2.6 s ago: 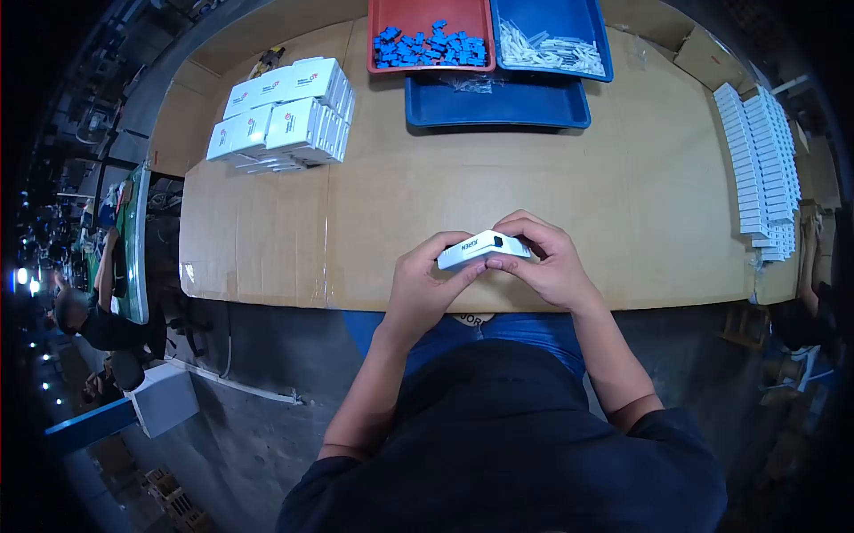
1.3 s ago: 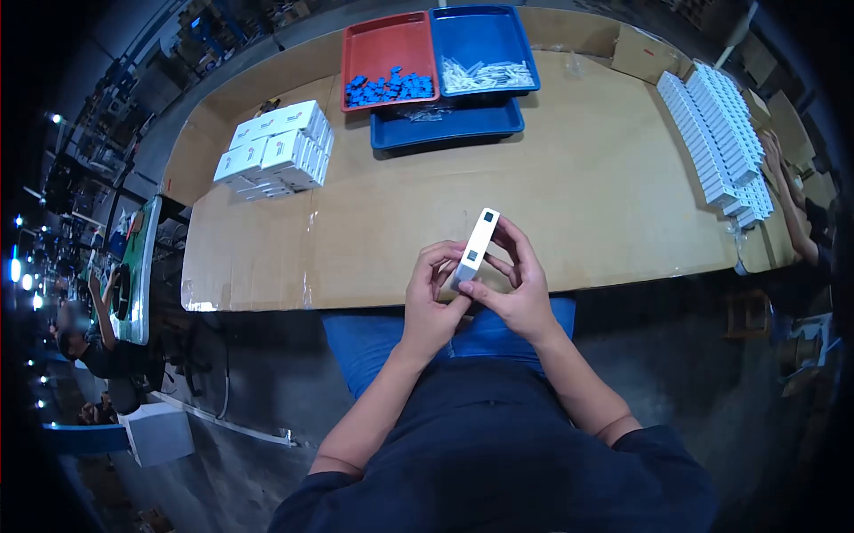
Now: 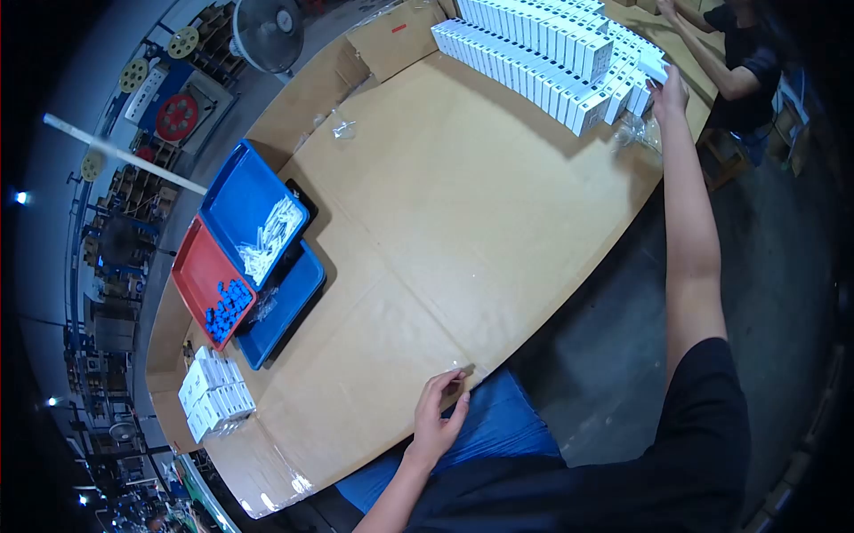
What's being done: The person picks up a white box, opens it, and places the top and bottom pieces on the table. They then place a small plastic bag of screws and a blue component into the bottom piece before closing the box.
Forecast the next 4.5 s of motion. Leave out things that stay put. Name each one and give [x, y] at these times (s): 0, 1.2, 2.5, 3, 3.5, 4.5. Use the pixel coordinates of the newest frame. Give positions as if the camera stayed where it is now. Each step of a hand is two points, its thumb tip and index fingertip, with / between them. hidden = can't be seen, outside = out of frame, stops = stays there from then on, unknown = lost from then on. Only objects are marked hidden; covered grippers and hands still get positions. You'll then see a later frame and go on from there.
white plastic box: hidden hidden [198, 356] [198, 356] [204, 345] [213, 412]
left hand: [466, 395]/[459, 371] [512, 349]/[481, 302] [249, 451]/[243, 450] stops
right hand: [661, 66]/[661, 64] outside/[634, 0] [256, 351]/[254, 343] [176, 369]/[175, 362] [198, 367]/[200, 357] [201, 423]/[188, 398]

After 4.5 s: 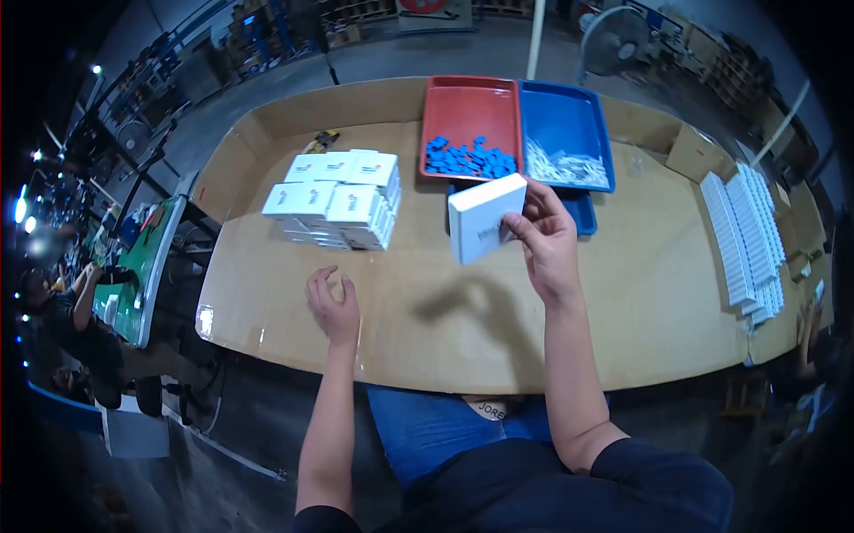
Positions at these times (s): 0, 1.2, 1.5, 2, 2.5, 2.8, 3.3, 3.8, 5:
white plastic box: [486, 217] [526, 326] [518, 329] [507, 326] [480, 320] [483, 325] [488, 328] [492, 335] [486, 346]
left hand: [354, 278]/[341, 269] [515, 321]/[537, 313] [510, 325]/[531, 319] [495, 320]/[513, 313] [481, 324]/[465, 287] [482, 338]/[470, 294] [492, 343]/[474, 297] [498, 352]/[479, 304] [508, 372]/[471, 312]
right hand: [506, 214]/[516, 180] [523, 364]/[528, 304] [526, 367]/[521, 308] [520, 362]/[508, 302] [488, 357]/[488, 318] [494, 353]/[491, 319] [501, 353]/[497, 322] [507, 358]/[504, 329] [495, 355]/[490, 323]

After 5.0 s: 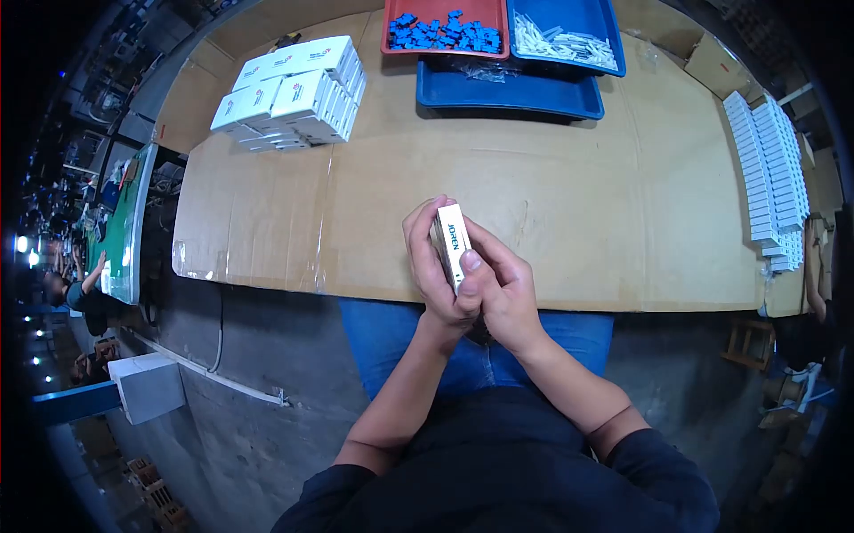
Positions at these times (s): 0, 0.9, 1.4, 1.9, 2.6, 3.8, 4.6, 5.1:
white plastic box: [452, 245] [451, 226] [489, 249] [499, 219] [470, 230] [482, 229] [466, 223] [471, 242]
left hand: [472, 282]/[427, 199] [451, 256]/[436, 182] [453, 217]/[507, 213] [496, 249]/[486, 204] [451, 221]/[455, 200] [492, 261]/[460, 185] [448, 234]/[449, 188] [452, 247]/[460, 200]
right hand: [459, 257]/[456, 215] [481, 247]/[477, 207] [473, 297]/[486, 209] [533, 250]/[499, 191] [481, 263]/[485, 218] [498, 231]/[485, 232] [472, 269]/[480, 220] [488, 271]/[487, 231]

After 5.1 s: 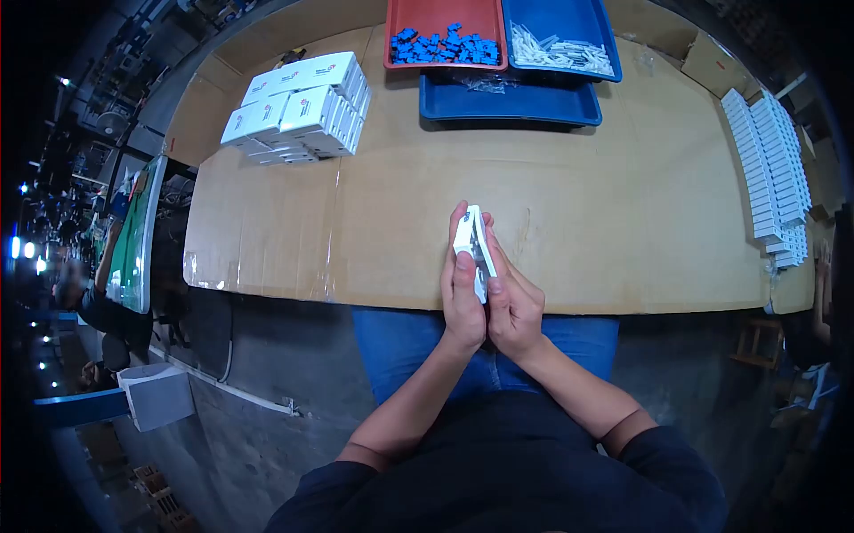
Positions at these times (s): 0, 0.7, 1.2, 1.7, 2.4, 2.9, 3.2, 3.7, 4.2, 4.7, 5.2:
white plastic box: [474, 248] [470, 258] [481, 248] [480, 258] [479, 257] [481, 269] [495, 278] [507, 275] [471, 261] stops
left hand: [455, 253]/[463, 209] [435, 275]/[464, 213] [480, 277]/[456, 200] [488, 278]/[469, 221] [480, 298]/[454, 218] [438, 244]/[490, 232] [453, 248]/[509, 241] [464, 250]/[516, 245] [450, 247]/[463, 227] [466, 248]/[483, 247] [462, 248]/[482, 258]
right hand: [490, 276]/[489, 237] [510, 241]/[480, 241] [506, 241]/[490, 229] [483, 270]/[482, 231] [488, 265]/[479, 233] [481, 309]/[479, 239] [489, 322]/[488, 247] [504, 322]/[508, 245] [496, 291]/[485, 251] [496, 282]/[492, 251] [490, 284]/[489, 257]

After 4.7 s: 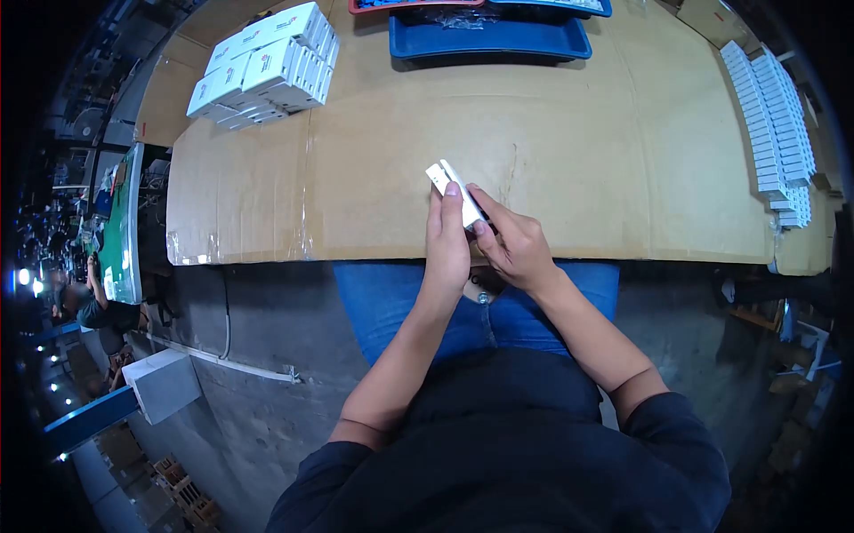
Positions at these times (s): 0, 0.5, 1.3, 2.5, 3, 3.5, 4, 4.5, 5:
white plastic box: [458, 195] [454, 196] [462, 194] [447, 198] [455, 193] [452, 203] [451, 213] [465, 196] [469, 216]
left hand: [444, 186]/[465, 185] [440, 187]/[464, 198] [475, 224]/[427, 147] [422, 207]/[432, 149] [462, 220]/[428, 143] [458, 229]/[442, 161] [438, 234]/[437, 167] [473, 230]/[435, 152] [426, 184]/[480, 175]
right hand: [480, 222]/[474, 188] [474, 225]/[471, 195] [490, 182]/[470, 181] [468, 229]/[461, 187] [489, 184]/[460, 180] [456, 210]/[461, 176] [455, 223]/[452, 178] [479, 197]/[460, 178] [463, 258]/[450, 183]

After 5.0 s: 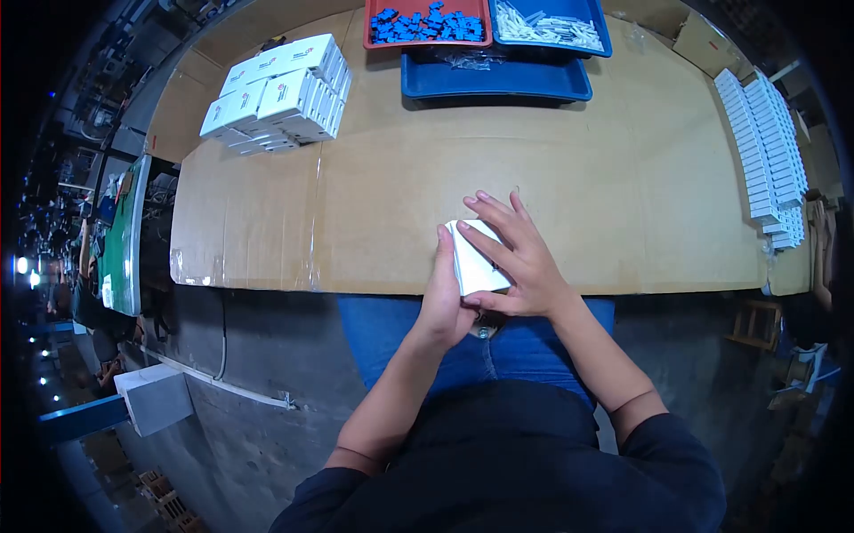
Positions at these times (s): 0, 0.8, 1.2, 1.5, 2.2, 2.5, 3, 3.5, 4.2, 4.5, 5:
white plastic box: [476, 257] [481, 247] [451, 232] [454, 231] [456, 231] [454, 232] [473, 236] [458, 239] [445, 254] [460, 261] [454, 265]
left hand: [437, 227]/[486, 218] [442, 228]/[489, 221] [440, 228]/[455, 212] [446, 228]/[456, 213] [453, 227]/[463, 218] [449, 228]/[463, 221] [487, 275]/[450, 191] [435, 242]/[445, 195] [425, 255]/[436, 200] [474, 291]/[439, 209] [444, 295]/[446, 225]
right hand: [469, 297]/[461, 226] [492, 282]/[478, 213] [491, 249]/[474, 211] [477, 261]/[467, 224] [476, 261]/[471, 231] [477, 261]/[470, 233] [486, 240]/[474, 228] [460, 281]/[469, 235] [463, 284]/[465, 241] [476, 259]/[463, 237] [459, 275]/[454, 241]

